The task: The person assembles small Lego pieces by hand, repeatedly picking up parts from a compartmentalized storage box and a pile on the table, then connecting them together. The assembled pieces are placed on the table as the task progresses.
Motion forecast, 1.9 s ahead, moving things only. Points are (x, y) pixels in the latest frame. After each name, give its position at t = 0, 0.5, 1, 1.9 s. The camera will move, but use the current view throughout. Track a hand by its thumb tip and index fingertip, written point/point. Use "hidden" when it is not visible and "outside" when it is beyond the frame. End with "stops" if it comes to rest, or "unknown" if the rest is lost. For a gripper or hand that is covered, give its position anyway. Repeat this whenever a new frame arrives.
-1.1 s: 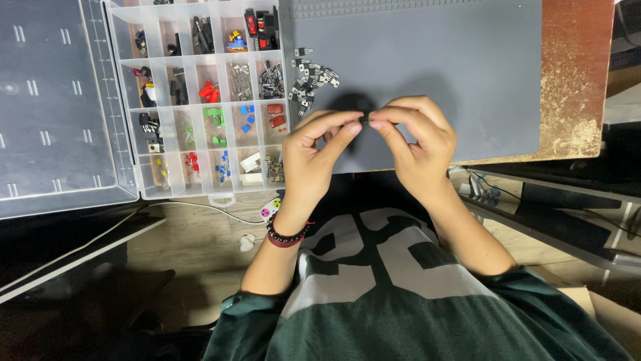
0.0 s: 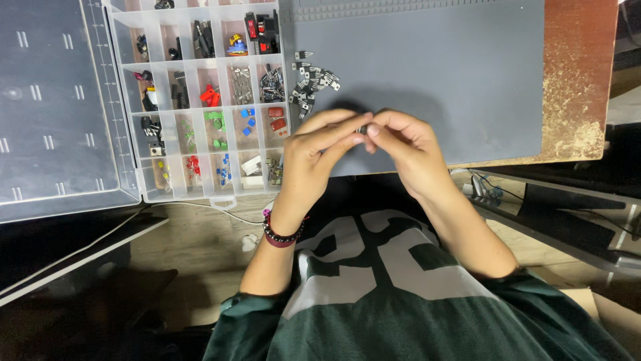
left hand: (363, 136)/(368, 117) (197, 36)/(198, 37) outside (319, 102)/(318, 90)
right hand: (368, 127)/(365, 136) (368, 132)/(366, 140) (352, 126)/(353, 131) (340, 95)/(338, 94)

